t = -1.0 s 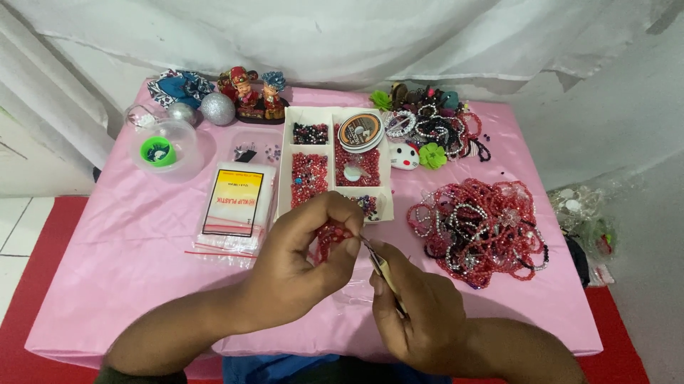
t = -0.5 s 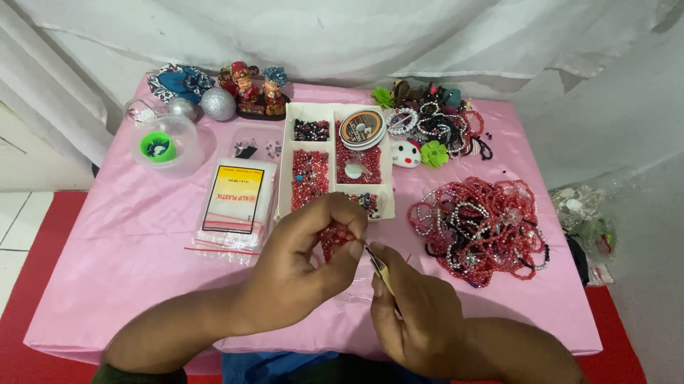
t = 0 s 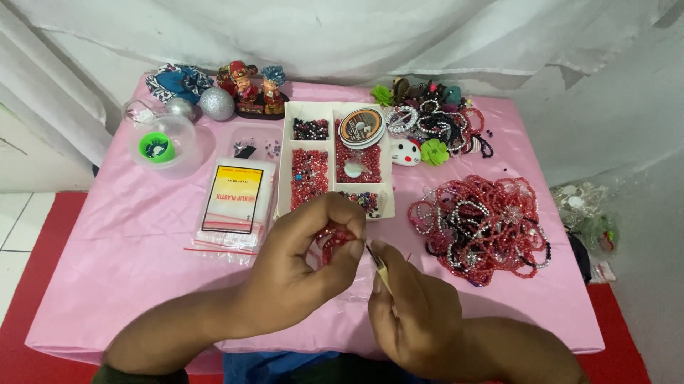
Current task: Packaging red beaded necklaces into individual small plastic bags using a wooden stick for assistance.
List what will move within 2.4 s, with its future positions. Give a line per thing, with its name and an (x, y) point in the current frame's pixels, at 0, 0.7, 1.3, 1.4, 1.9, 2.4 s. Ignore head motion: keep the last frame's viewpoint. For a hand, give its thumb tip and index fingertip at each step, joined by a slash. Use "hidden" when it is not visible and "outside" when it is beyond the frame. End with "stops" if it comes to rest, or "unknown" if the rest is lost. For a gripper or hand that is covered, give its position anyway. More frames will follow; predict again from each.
red beaded necklace: (336, 239) (354, 230) (372, 248) (372, 245) (384, 259) (385, 250)
cream and brown stick-like thread snips: (385, 278) (458, 250) (441, 254) (439, 252) (450, 253) (451, 247)
left hand: (356, 241)/(357, 237) (371, 236)/(367, 222) (382, 253)/(377, 244) (384, 252)/(373, 241) (374, 235)/(377, 243) (373, 233)/(380, 235)
right hand: (380, 277)/(381, 249) (402, 252)/(397, 243) (377, 259)/(385, 262) (375, 272)/(380, 249) (403, 252)/(386, 254) (412, 240)/(392, 242)

